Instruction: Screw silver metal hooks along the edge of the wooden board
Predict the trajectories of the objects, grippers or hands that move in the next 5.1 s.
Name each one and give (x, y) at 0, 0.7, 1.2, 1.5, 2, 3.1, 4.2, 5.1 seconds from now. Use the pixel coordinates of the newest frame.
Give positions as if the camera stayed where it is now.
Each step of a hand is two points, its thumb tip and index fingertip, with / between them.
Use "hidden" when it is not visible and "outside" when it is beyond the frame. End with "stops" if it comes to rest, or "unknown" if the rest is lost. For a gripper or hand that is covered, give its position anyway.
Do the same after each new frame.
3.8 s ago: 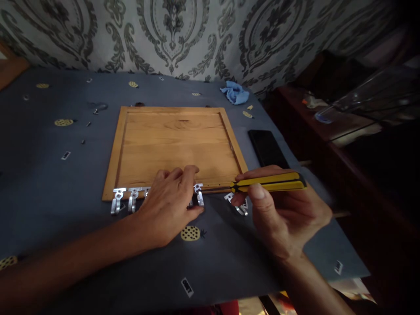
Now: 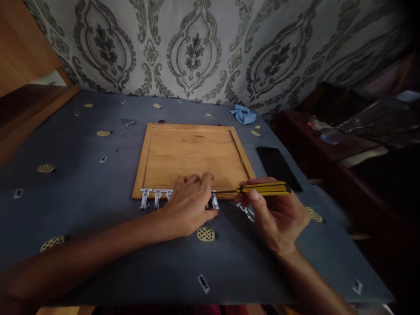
yellow and black screwdriver: (257, 189) (254, 186) (264, 188) (263, 188) (257, 184) (269, 184) (255, 185) (252, 186)
right hand: (245, 189)/(246, 185) (243, 187)/(239, 182) (252, 187)/(251, 183) (251, 188)/(250, 184) (242, 185)/(243, 185) (252, 186)/(254, 181) (247, 191)/(248, 160) (237, 196)/(235, 174)

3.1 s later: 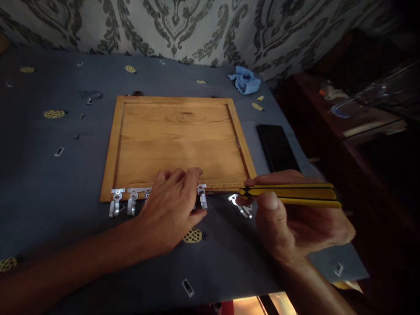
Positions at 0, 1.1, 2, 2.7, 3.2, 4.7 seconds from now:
yellow and black screwdriver: (277, 193) (257, 198) (252, 199) (255, 204) (284, 190) hidden
right hand: (251, 192)/(254, 187) (243, 202)/(250, 160) (229, 206)/(228, 180) (233, 206)/(234, 187) (261, 190)/(258, 183) unknown

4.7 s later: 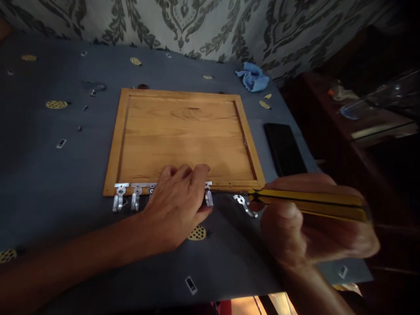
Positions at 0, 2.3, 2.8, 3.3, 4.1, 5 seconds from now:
yellow and black screwdriver: hidden (273, 200) (268, 204) (286, 193) (273, 192) (274, 190)

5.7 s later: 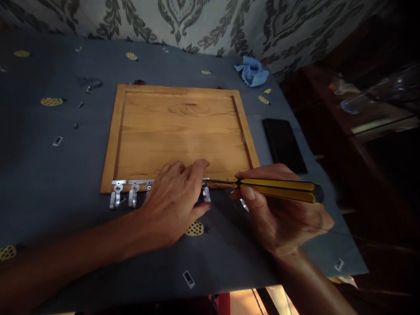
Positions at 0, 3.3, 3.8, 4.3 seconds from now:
yellow and black screwdriver: (268, 188) hidden hidden (276, 193)
left hand: (202, 200)/(206, 169) (203, 200)/(204, 181) stops

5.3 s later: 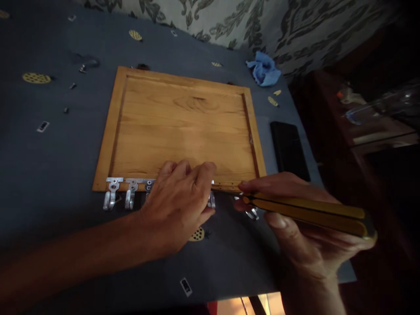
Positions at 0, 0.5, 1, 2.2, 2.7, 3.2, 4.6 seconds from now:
yellow and black screwdriver: (295, 210) (294, 211) (312, 210) hidden (304, 208) (293, 205) (311, 207)
right hand: (260, 211)/(259, 185) (248, 204)/(254, 206) (260, 202)/(265, 202) unknown

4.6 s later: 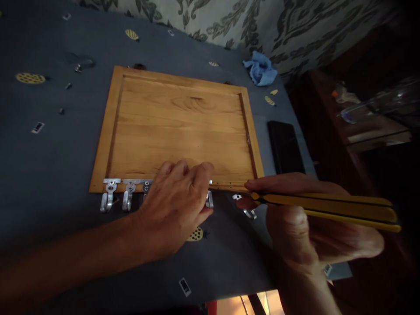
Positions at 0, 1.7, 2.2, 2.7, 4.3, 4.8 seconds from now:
yellow and black screwdriver: (307, 206) hidden (358, 196) outside (52, 178) hidden
left hand: (204, 203)/(208, 181) (203, 203)/(209, 179) (207, 195)/(211, 160) outside (40, 197)/(60, 195) unknown

